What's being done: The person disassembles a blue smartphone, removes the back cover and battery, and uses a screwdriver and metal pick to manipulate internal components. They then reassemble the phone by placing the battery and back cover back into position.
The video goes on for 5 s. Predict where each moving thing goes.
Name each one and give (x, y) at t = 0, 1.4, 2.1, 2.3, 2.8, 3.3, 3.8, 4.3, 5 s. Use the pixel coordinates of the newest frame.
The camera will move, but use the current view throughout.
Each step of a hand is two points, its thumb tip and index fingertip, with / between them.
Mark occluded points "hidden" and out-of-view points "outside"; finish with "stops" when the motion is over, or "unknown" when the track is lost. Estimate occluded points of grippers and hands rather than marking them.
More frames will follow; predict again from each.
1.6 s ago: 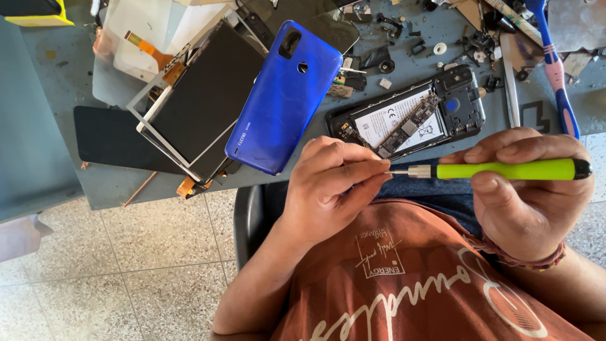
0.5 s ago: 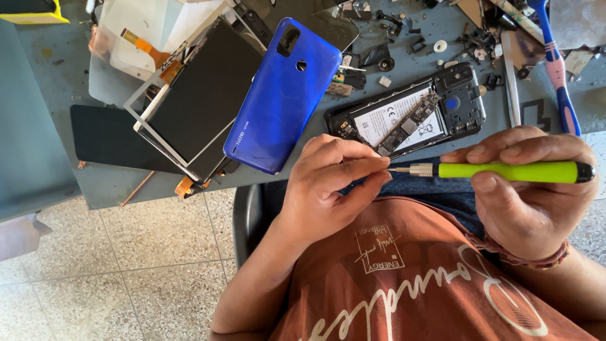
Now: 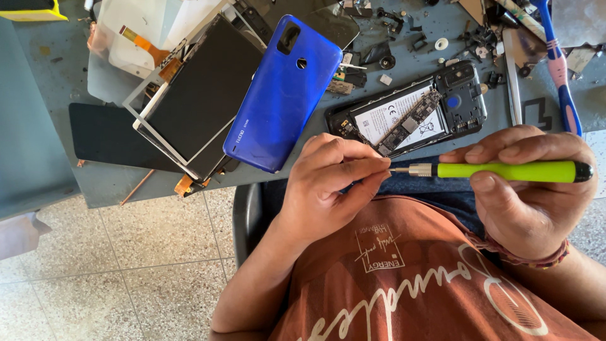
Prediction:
green precision screwdriver: (498, 171) (494, 181) (494, 176) (494, 176) (498, 178) (511, 163) (524, 160) (522, 158) (587, 120)
left hand: (384, 176)/(385, 165) (381, 184)/(385, 170) (383, 185)/(386, 164) (384, 185)/(387, 168) (382, 188)/(385, 173) (379, 164)/(381, 151) (381, 84)/(383, 81) (350, 102)/(353, 87) (354, 158)/(344, 138)
right hand: (482, 174)/(515, 153) (481, 186)/(512, 159) (486, 183)/(518, 155) (486, 182)/(517, 156) (491, 184)/(524, 159) (509, 165)/(530, 154) (518, 161)/(540, 158) (524, 159)/(538, 150) outside

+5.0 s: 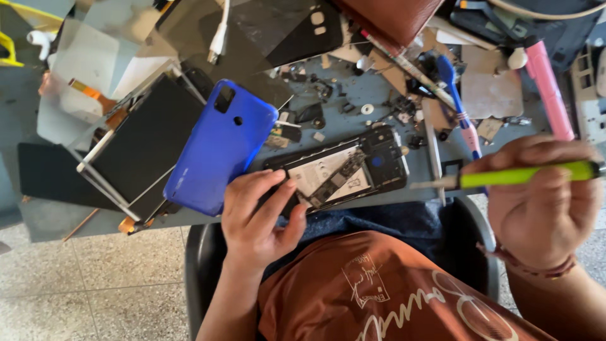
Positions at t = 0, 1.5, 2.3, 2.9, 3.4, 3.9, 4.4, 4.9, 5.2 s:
green precision screwdriver: (511, 176) (527, 190) (436, 231) (533, 144) (532, 98) (491, 73) (501, 93) stops
blue and pink toothbrush: (463, 119) (489, 142) (407, 202) (502, 103) (487, 84) (479, 87) stops
metal tweezers: (434, 152) (434, 152) (434, 152) (434, 152) (434, 152) (434, 152) (433, 144) (485, 204) (423, 203)
left hand: (302, 200)/(291, 181) (314, 198)/(315, 182) (321, 205)/(319, 189) (321, 203)/(317, 187) (321, 202)/(318, 186) (321, 202)/(318, 187) (323, 200)/(318, 185) (330, 207)/(317, 187) (329, 206)/(318, 186)
right hand: (561, 176)/(531, 169) (483, 175)/(494, 172) (420, 234)/(416, 193) (499, 132)/(516, 125) (514, 104)/(531, 74) (497, 98)/(510, 73) (438, 163)/(451, 135) (461, 173)/(477, 178) (403, 175)/(421, 180)

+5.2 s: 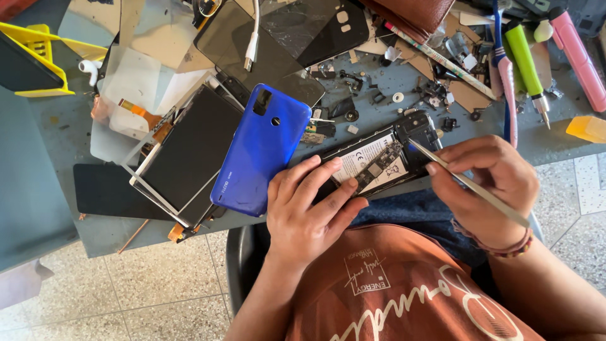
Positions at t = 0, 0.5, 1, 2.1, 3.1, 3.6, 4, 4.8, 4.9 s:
metal tweezers: (469, 183) (478, 174) (527, 186) (452, 212) (459, 205) (474, 203) (450, 216) (445, 222) (436, 225)
blue phone back cover: (261, 150) (261, 150) (261, 150) (259, 128) (363, 116) (366, 147) (370, 153) (381, 155) (381, 156)
black adhesive film: hidden hidden hidden hidden (354, 98) (363, 142) (370, 149) (376, 151) (376, 151)
left hand: (364, 201)/(352, 182) (363, 199)/(351, 181) (356, 196)/(350, 192) (279, 171)/(263, 139) (313, 127)/(367, 123) (339, 151)/(340, 126) (361, 177)/(346, 139) (378, 199)/(349, 146) (380, 197)/(349, 146)
right hand: (435, 163)/(455, 166) (442, 151)/(462, 161) (494, 155)/(499, 153) (408, 173)/(413, 166) (414, 198)/(427, 195) (435, 187)/(454, 189) (408, 195)/(424, 197) (399, 200)/(412, 204) (397, 199)/(409, 206)

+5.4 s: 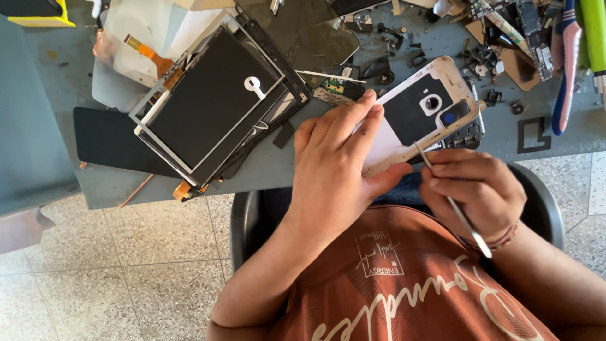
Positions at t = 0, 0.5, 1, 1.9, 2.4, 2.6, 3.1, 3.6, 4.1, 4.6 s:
metal tweezers: (454, 203) (474, 208) (427, 190) (487, 190) (486, 191) (473, 185) (532, 171) (450, 180) (445, 172) (463, 147)
black adhesive film: (416, 112) (416, 112) (416, 112) (416, 112) (416, 112) (416, 112) (416, 112) (416, 108) (416, 100) (419, 99)
right hand: (424, 170)/(437, 182) (434, 156)/(432, 143) (429, 155)/(430, 160) (438, 150)/(448, 138) (445, 177)/(462, 168) (442, 178)/(452, 170) (501, 138)/(517, 153) (407, 152)/(418, 133) (419, 126)/(428, 122) (435, 101)/(447, 94)

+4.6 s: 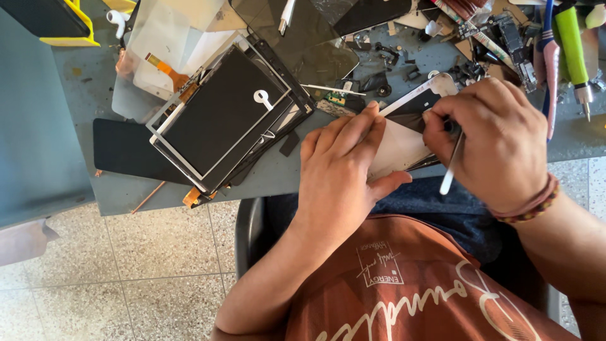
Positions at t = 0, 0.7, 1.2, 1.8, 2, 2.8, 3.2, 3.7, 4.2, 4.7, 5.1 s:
metal tweezers: (455, 156) (438, 159) (470, 143) (495, 138) (484, 172) (541, 156) (521, 177) (499, 189) (506, 187) (488, 193) (506, 192)
blue phone back cover: (402, 134) (401, 135) (407, 133) (412, 134) stops
black adhesive film: (413, 112) (413, 107) (427, 109) (433, 112) (429, 118) (434, 119) stops
right hand: (429, 114)/(439, 107) (415, 122)/(424, 118) (435, 107)/(455, 111) (449, 125)/(462, 115) (435, 168)/(443, 147) (491, 137)/(514, 138) (466, 163)/(485, 160) (452, 165)/(471, 170) (455, 165)/(477, 170) (446, 167)/(467, 172) (457, 165)/(480, 169)

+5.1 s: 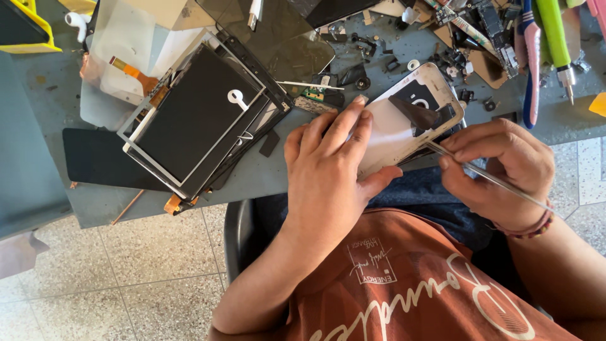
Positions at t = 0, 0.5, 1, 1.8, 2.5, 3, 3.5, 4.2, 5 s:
metal tweezers: (492, 178) (491, 173) (496, 178) (448, 173) (436, 166) (490, 161) (457, 189) (510, 159) (506, 159)
black adhesive film: (418, 108) (418, 108) (418, 108) (415, 104) (411, 98) (416, 107) (405, 111) stops
left hand: (392, 174)/(365, 116) (392, 175)/(366, 117) (391, 175)/(365, 117) (396, 172)/(366, 116) (395, 172)/(367, 114) (396, 172)/(364, 114) (396, 169)/(383, 103) (397, 172)/(386, 124) (396, 173)/(384, 125)
right hand: (443, 153)/(465, 156) (442, 154)/(461, 153) (444, 151)/(466, 155) (422, 147)/(427, 137) (428, 138)/(441, 131) (446, 125)/(453, 116) (427, 157)/(415, 132) (456, 150)/(477, 151) (452, 148)/(476, 150)

